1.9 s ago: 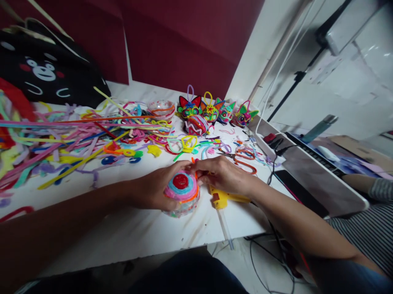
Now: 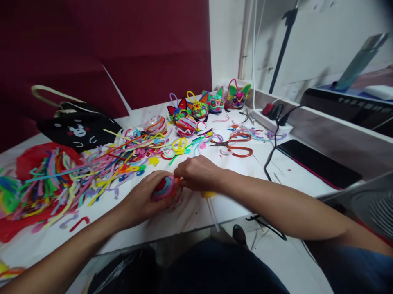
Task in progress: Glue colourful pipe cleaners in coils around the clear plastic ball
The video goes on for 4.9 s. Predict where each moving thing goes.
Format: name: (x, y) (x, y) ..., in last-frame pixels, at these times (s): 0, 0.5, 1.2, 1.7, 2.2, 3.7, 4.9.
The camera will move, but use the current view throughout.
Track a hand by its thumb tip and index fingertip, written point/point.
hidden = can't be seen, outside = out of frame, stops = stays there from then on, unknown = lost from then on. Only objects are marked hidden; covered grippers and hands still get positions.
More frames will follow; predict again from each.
clear plastic ball with pipe cleaner coils: (167, 191) (166, 191) (169, 190) (162, 179) (164, 165) (164, 173) (166, 172)
yellow hot glue gun: (208, 194) (208, 194) (208, 194) (208, 194) (203, 184) (187, 184) (189, 184)
left hand: (175, 196)/(175, 180) (174, 195)/(174, 178) (178, 190)/(174, 178) (168, 181)/(164, 166) (163, 166)/(163, 150) (162, 175)/(164, 155) (161, 175)/(164, 157)
right hand: (177, 183)/(177, 180) (177, 183)/(177, 183) (177, 184)/(176, 182) (185, 172)/(179, 168) (217, 192)/(210, 181) (184, 201)/(185, 188) (187, 197)/(187, 188)

